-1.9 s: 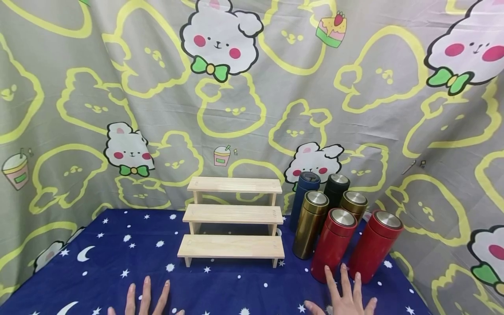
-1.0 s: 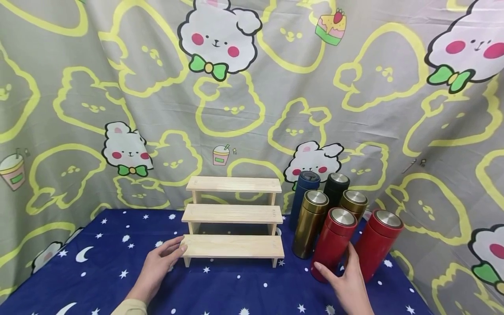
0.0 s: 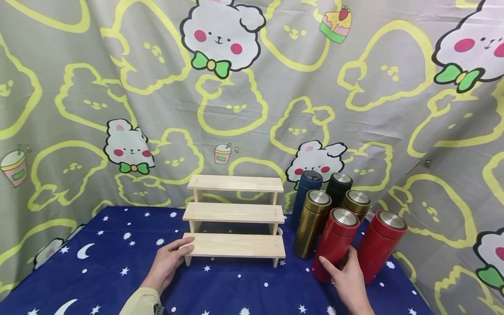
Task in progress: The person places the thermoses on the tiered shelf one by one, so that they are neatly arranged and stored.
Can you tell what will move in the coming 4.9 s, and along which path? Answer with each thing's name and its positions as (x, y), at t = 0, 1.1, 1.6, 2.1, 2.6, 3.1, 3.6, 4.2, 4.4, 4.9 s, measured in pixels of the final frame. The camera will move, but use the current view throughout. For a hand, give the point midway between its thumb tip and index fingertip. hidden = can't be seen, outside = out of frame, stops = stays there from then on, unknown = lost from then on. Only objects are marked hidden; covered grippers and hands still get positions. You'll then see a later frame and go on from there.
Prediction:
red thermos with steel lid: (334, 246) (323, 243) (307, 232) (292, 218) (283, 211) (269, 200) (257, 195) (247, 188) (245, 184) (239, 172)
right hand: (333, 252) (321, 246) (304, 236) (289, 224) (281, 216) (267, 206) (254, 200) (245, 193) (242, 189) (236, 176)

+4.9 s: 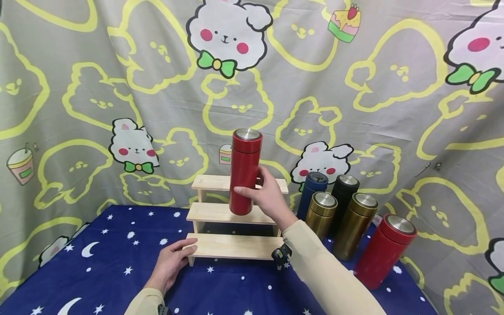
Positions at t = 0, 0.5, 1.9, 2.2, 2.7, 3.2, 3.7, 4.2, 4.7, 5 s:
red thermos with steel lid: (244, 172) (239, 165) (230, 146) stops
right hand: (241, 177) (237, 170) (230, 149) (229, 150) (232, 152) (234, 154) (243, 164) (258, 181) (271, 203) (278, 217)

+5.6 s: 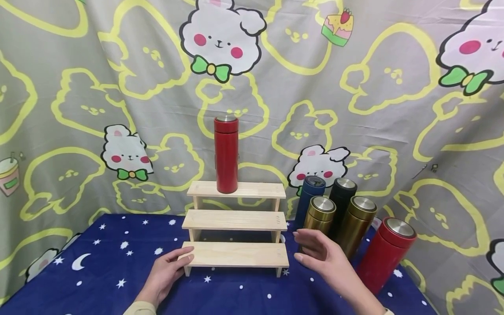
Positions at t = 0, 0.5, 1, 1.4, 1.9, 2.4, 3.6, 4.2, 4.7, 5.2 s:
gold thermos with steel lid: (317, 224) (317, 224) (317, 224) (317, 224) (317, 224) (316, 231) (316, 227) (314, 216) (305, 210) (305, 206)
right hand: (296, 243) (321, 247) (332, 237) (329, 235) (325, 235) (320, 237) (317, 229) (314, 218) (309, 213) (305, 209)

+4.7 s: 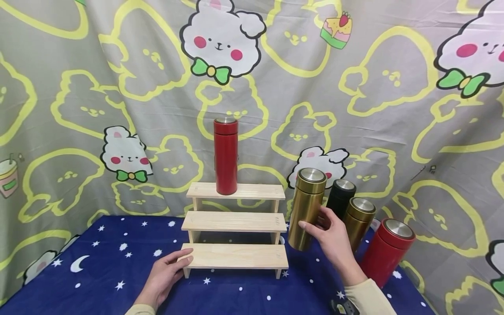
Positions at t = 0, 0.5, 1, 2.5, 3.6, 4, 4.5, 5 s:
gold thermos with steel lid: (306, 209) (302, 205) (300, 200) (292, 183) (285, 169) (283, 158) (280, 157) (279, 157)
right hand: (308, 215) (305, 211) (304, 205) (295, 187) (289, 172) (287, 162) (284, 159) (282, 158)

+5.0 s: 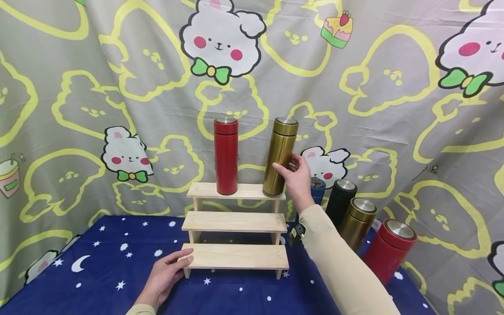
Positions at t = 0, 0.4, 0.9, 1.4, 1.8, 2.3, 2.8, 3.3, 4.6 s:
right hand: (283, 158) (280, 160) (288, 168) (295, 183) (304, 200) (318, 224) (334, 238) (346, 256) (399, 262)

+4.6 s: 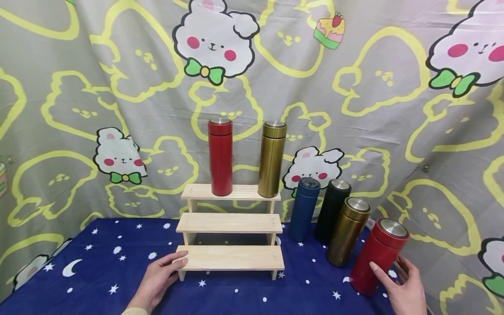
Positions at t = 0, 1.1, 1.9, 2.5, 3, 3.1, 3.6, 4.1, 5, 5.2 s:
red thermos with steel lid: (378, 256) (378, 257) (368, 258) (351, 250) (335, 241) (333, 239) (321, 231) (308, 223) (281, 215) (276, 215)
right hand: (393, 260) (375, 260) (365, 261) (349, 253) (331, 244) (329, 242) (317, 236) (305, 230) (277, 222) (272, 222)

